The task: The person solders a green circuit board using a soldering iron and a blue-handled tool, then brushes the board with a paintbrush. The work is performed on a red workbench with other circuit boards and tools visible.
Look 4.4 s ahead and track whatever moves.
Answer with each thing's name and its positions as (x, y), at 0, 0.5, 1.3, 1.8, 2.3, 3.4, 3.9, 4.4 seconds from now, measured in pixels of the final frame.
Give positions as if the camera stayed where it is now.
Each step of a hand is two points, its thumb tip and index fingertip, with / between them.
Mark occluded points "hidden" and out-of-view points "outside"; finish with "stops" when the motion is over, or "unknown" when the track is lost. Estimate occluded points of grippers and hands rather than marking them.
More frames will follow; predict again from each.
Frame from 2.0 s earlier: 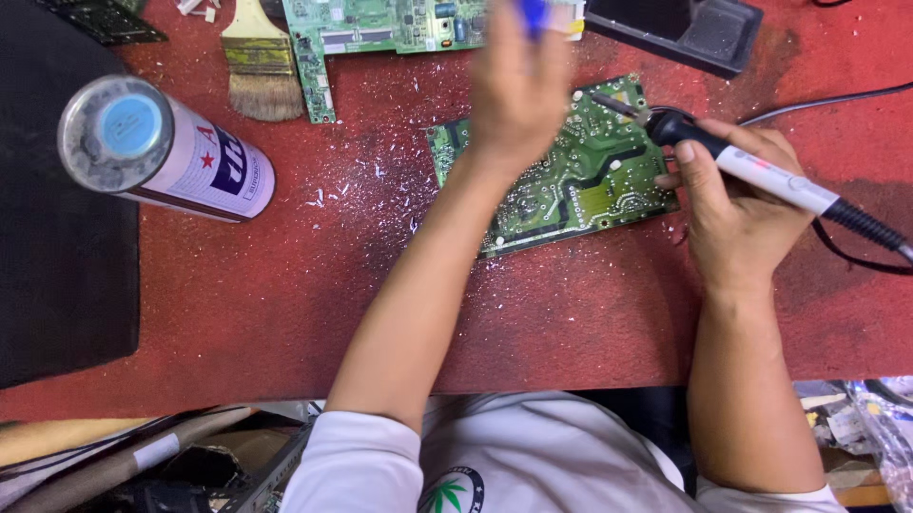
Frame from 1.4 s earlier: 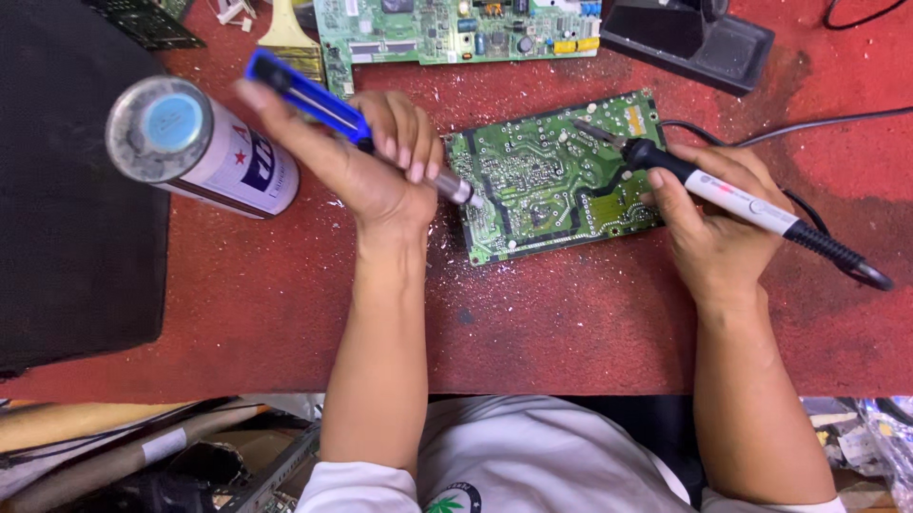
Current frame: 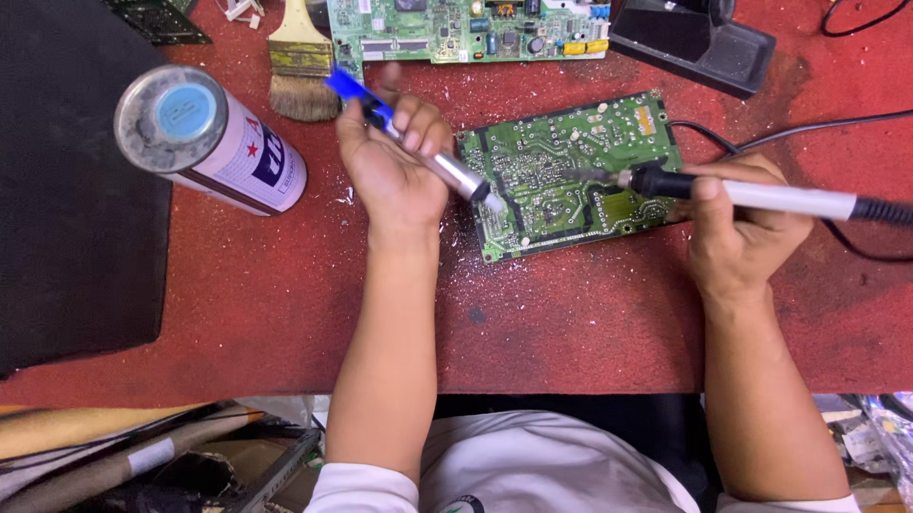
blue and silver desoldering pump: (414, 141) (378, 104) (392, 123) (431, 121) (446, 107) (447, 103) (450, 104) (539, 93)
white and black soldering iron: (742, 194) (779, 139) (774, 156) (732, 158) (722, 156) (723, 166) (716, 166) (783, 153)
left hand: (358, 94)/(393, 76) (380, 83)/(364, 57) (388, 92)/(381, 77) (424, 96)/(423, 71) (448, 81)/(445, 59) (456, 83)/(450, 58) (458, 85)/(453, 59) (569, 102)/(566, 60)
right hand: (704, 174)/(694, 169) (776, 119)/(771, 106) (752, 127)/(726, 139) (696, 133)/(690, 148) (683, 131)/(678, 146) (676, 142)/(673, 154) (657, 143)/(658, 156) (774, 122)/(765, 138)

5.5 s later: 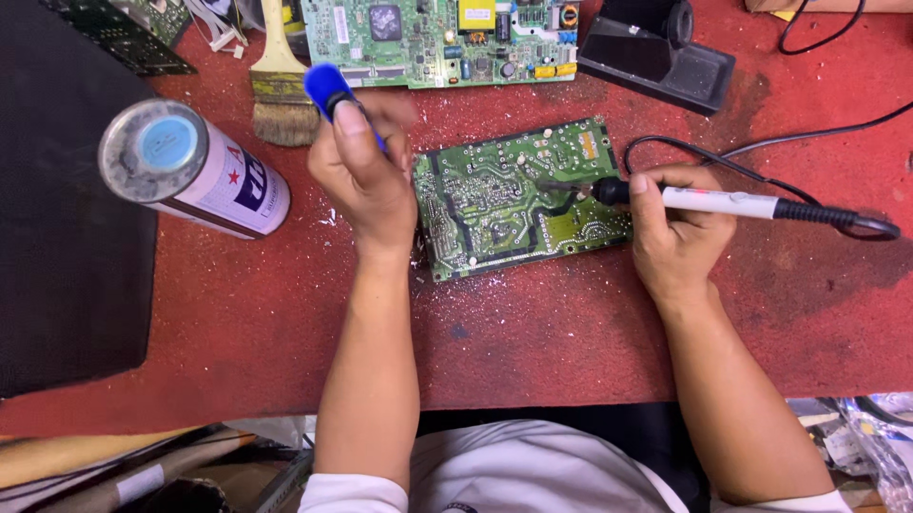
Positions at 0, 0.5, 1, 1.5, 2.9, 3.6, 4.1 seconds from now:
blue and silver desoldering pump: (357, 125) (369, 124) (390, 130) (390, 132) (434, 163) (436, 164) (402, 154)
white and black soldering iron: (695, 201) (690, 194) (688, 194) (688, 191) (587, 221) (577, 222) (689, 206)
left hand: (345, 111)/(407, 118) (357, 105)/(386, 96) (363, 109)/(404, 101) (362, 115)/(404, 101) (367, 131)/(410, 117) (369, 139)/(413, 120) (331, 136)/(373, 114)
right hand: (643, 174)/(644, 183) (644, 170)/(646, 181) (640, 171)/(645, 181) (640, 166)/(643, 179) (545, 211)/(564, 199) (552, 202)/(555, 199) (652, 185)/(673, 168)

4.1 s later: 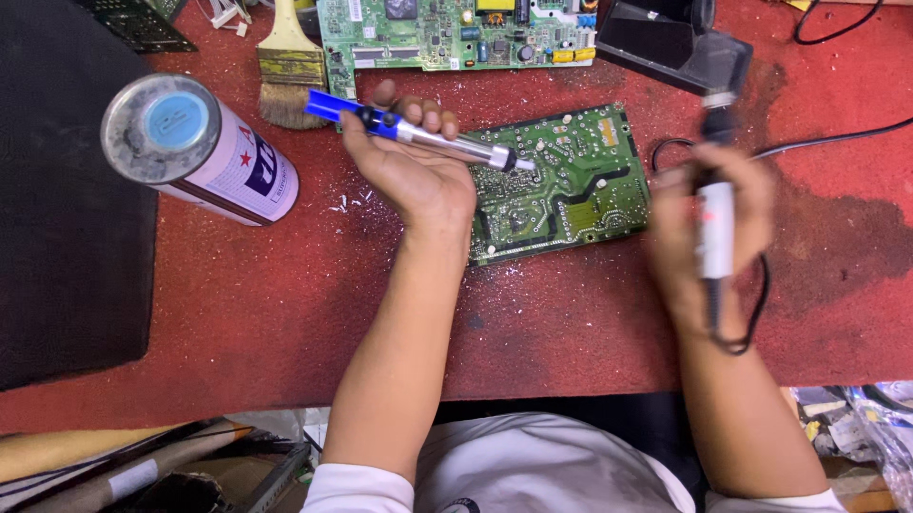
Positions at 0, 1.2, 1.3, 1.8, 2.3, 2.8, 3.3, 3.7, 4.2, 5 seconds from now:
blue and silver desoldering pump: (419, 137) (430, 125) (431, 123) (433, 122) (439, 117) (456, 115) (461, 115) (464, 115) (499, 88) (380, 102)
white and black soldering iron: (716, 192) (711, 171) (710, 171) (712, 170) (711, 168) (714, 160) (715, 156) (709, 164) (773, 158) (742, 173)
left hand: (346, 117)/(391, 94) (398, 100)/(421, 83) (399, 100)/(421, 82) (401, 101)/(424, 82) (420, 98)/(439, 78) (448, 101)/(465, 80) (452, 102)/(468, 80) (456, 101)/(473, 78) (533, 92)/(532, 65) (363, 101)/(417, 117)
right hand: (677, 171)/(702, 153) (684, 145)/(660, 157) (683, 145)/(659, 158) (686, 144)/(659, 157) (683, 143)/(656, 155) (678, 131)/(654, 154) (670, 128)/(653, 168) (661, 135)/(655, 147) (747, 125)/(713, 144) (703, 144)/(678, 156)

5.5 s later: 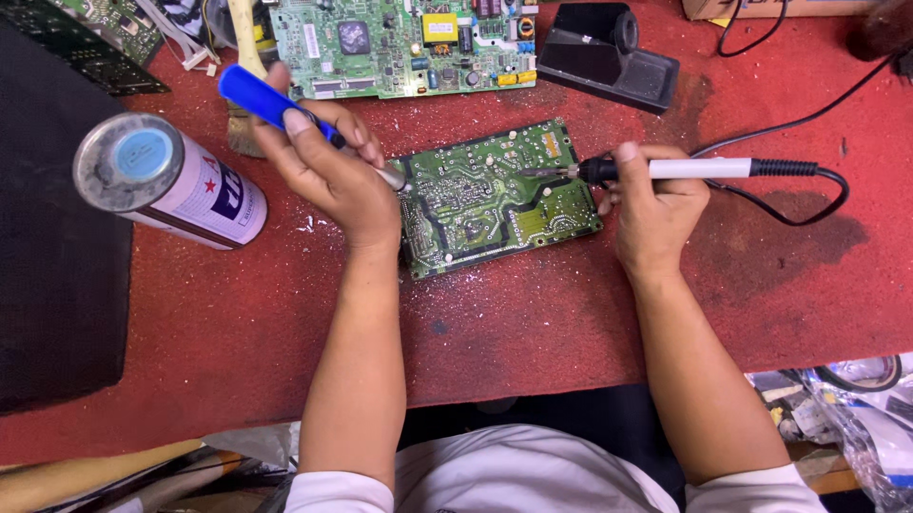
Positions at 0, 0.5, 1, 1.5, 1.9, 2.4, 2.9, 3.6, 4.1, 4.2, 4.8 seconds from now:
blue and silver desoldering pump: (317, 131) (342, 129) (353, 128) (389, 123) (394, 124) (398, 127) (414, 130) (417, 130) stops
white and black soldering iron: (668, 168) (648, 154) (667, 150) (655, 161) (655, 168) (656, 178) (655, 178) (649, 179) (651, 177) (653, 174) (640, 159)
left hand: (294, 116)/(282, 73) (329, 108)/(322, 84) (339, 106)/(343, 80) (384, 103)/(381, 69) (396, 109)/(393, 71) (397, 113)/(399, 75) (416, 118)/(415, 78) (420, 118)/(420, 80) (420, 117)/(421, 78) (424, 118)/(426, 78) (427, 118)/(431, 80)
right hand: (627, 145)/(627, 161) (608, 150)/(618, 142) (638, 146)/(634, 148) (614, 157)/(615, 156) (613, 163)/(609, 164) (611, 170)/(613, 164) (614, 167)/(614, 167) (608, 169)/(610, 167) (607, 166)/(610, 167) (603, 165)/(607, 166) (578, 173)/(587, 158)

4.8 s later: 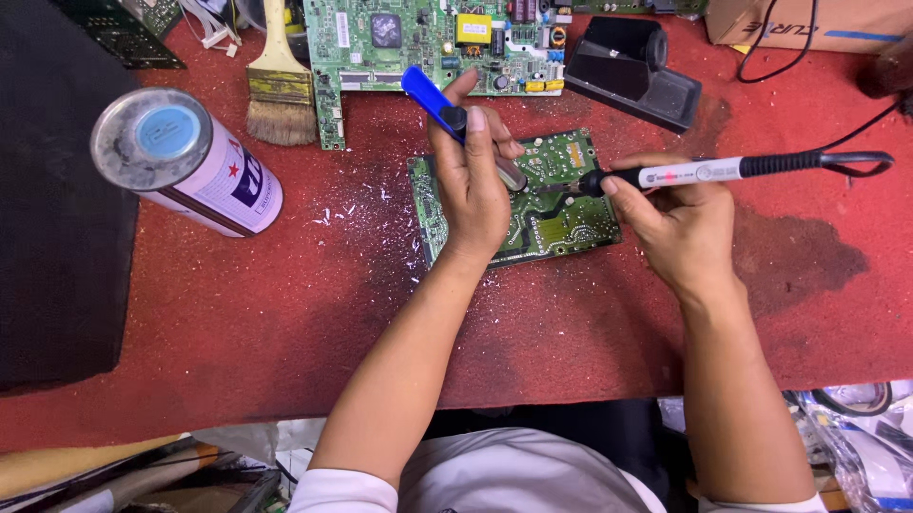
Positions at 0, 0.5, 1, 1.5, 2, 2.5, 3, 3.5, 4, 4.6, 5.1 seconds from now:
blue and silver desoldering pump: (464, 130) (460, 130) (464, 131) (479, 132) (603, 107) (495, 91) (325, 124) (378, 137) (428, 142) (410, 136) (409, 135)
white and black soldering iron: (672, 175) (663, 171) (666, 137) (686, 155) (759, 159) (736, 166) (733, 167) (693, 173) (684, 179) (718, 180) (768, 195)
left hand: (471, 116)/(475, 78) (466, 116)/(465, 78) (473, 116)/(474, 77) (490, 127)/(490, 83) (631, 133)/(602, 62) (528, 108)/(516, 68) (331, 110)/(272, 62) (344, 114)/(384, 81) (420, 122)/(438, 99) (430, 122)/(421, 93) (424, 119)/(418, 93)
right hand: (608, 184)/(618, 170) (594, 185)/(606, 166) (597, 160)/(611, 154) (622, 156)/(626, 168) (708, 139)/(703, 146) (683, 149)/(686, 153) (679, 147)/(684, 153) (652, 164)/(642, 173) (639, 171)/(638, 179) (677, 163)/(677, 175) (751, 173)/(742, 185)

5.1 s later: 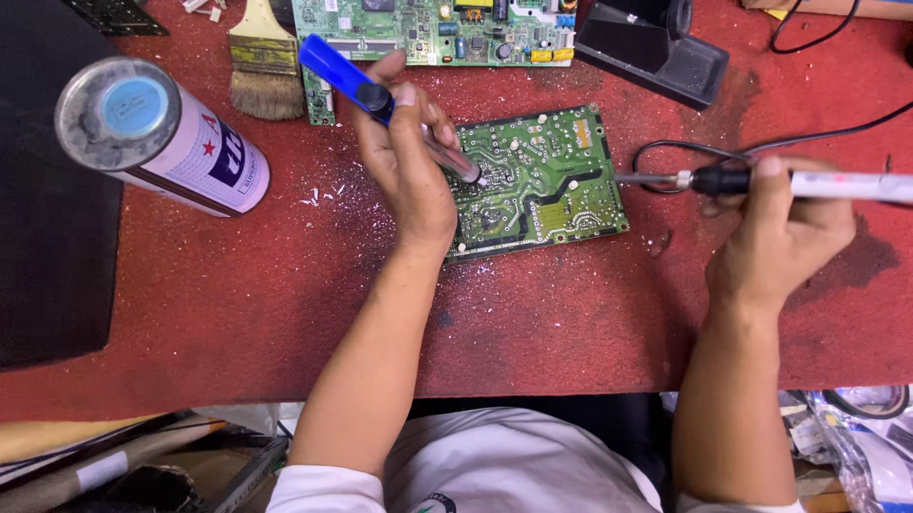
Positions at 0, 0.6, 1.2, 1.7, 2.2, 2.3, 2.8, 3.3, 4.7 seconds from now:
blue and silver desoldering pump: (391, 113) (430, 117) (379, 118) (392, 111) (329, 89) (356, 110) (358, 105) (379, 101) (455, 123)
white and black soldering iron: (792, 184) (772, 190) (680, 223) (744, 230) (696, 210) (685, 205) (720, 221) (640, 259) (723, 246)
green circuit board with black stripe: (514, 182) (514, 182) (482, 174) (482, 174) (482, 174) (481, 171) (501, 182) stops
left hand: (406, 94)/(400, 64) (446, 101)/(439, 68) (390, 99)/(374, 60) (423, 95)/(395, 57) (343, 87)/(342, 90) (374, 126)/(363, 131) (366, 111)/(369, 125) (396, 70)/(386, 31) (473, 106)/(457, 62)
right hand: (774, 159)/(763, 171) (746, 169)/(740, 174) (686, 206)/(666, 193) (717, 208)/(709, 206) (688, 201)/(671, 190) (681, 191)/(656, 178) (695, 201)/(687, 194) (585, 241)/(596, 229) (684, 221)/(680, 220)

